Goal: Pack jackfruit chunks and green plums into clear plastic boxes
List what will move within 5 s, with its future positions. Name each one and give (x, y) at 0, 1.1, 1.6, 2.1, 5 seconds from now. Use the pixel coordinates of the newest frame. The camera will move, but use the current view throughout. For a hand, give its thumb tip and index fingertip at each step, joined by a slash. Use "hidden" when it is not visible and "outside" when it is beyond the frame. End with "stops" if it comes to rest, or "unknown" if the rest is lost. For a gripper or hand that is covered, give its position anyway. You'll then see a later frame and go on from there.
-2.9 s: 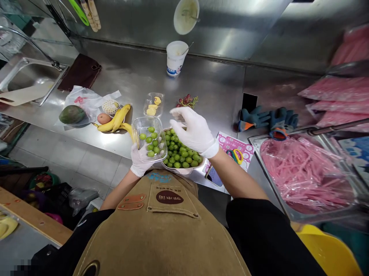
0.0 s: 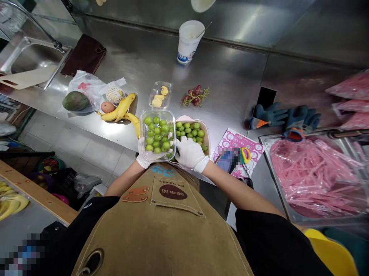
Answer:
left hand: (146, 134)/(164, 131) (146, 135)/(162, 130) (145, 133)/(161, 128) (142, 135)/(156, 131) (143, 136)/(159, 133)
right hand: (176, 151)/(177, 144) (188, 125)/(194, 126) (186, 134)/(185, 120) (171, 148)/(174, 135) (168, 147)/(173, 139)

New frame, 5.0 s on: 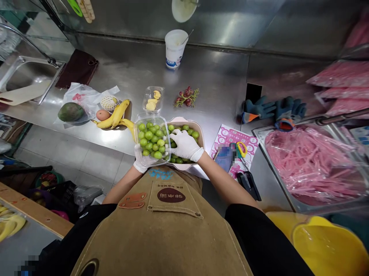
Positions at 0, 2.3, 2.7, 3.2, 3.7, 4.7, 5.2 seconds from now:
right hand: (165, 148)/(169, 140) (169, 140)/(172, 133) (174, 135)/(173, 131) (141, 128)/(139, 122) (175, 150)/(177, 138) (179, 142)/(179, 143) (184, 140)/(183, 138)

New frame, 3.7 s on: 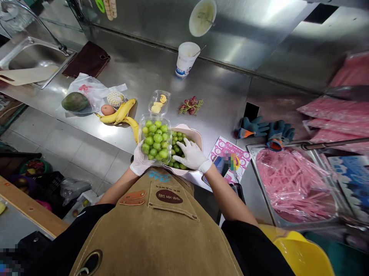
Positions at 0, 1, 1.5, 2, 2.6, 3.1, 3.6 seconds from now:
clear plastic box of green plums: (156, 142) (156, 141) (152, 139) (151, 142) (66, 188) outside outside
right hand: (174, 154)/(177, 142) (179, 147)/(179, 147) (184, 145)/(183, 143) (172, 143)/(167, 135) (164, 128)/(165, 124) (83, 195)/(90, 186) outside/(29, 268)

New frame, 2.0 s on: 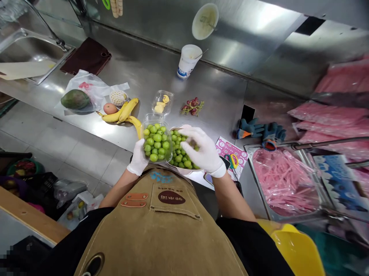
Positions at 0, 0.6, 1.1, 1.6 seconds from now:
clear plastic box of green plums: (156, 142) (69, 189) outside outside
left hand: (144, 138)/(152, 134) (64, 197)/(60, 188) outside outside
right hand: (180, 143)/(174, 135) (170, 128)/(170, 123) (87, 196)/(93, 186) outside/(30, 275)

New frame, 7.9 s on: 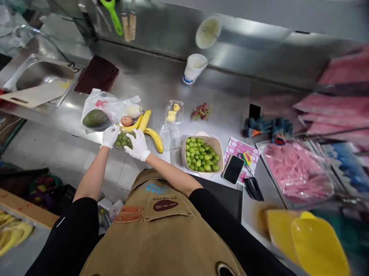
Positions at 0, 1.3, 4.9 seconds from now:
clear plastic box of green plums: (123, 139) (129, 144) (129, 144)
left hand: (118, 128)/(117, 134) (160, 151)/(156, 142) (203, 156)/(205, 153)
right hand: (126, 148)/(127, 137) (188, 156)/(184, 145) unknown

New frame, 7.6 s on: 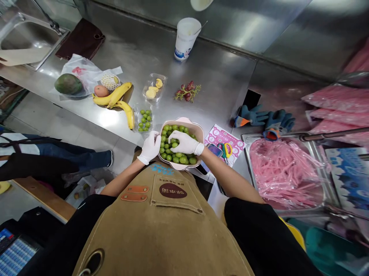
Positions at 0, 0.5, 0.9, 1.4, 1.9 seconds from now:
right hand: (171, 149)/(169, 144) (143, 119)/(141, 112) (148, 118)/(144, 106) (167, 147)/(171, 129) (161, 155)/(167, 141)

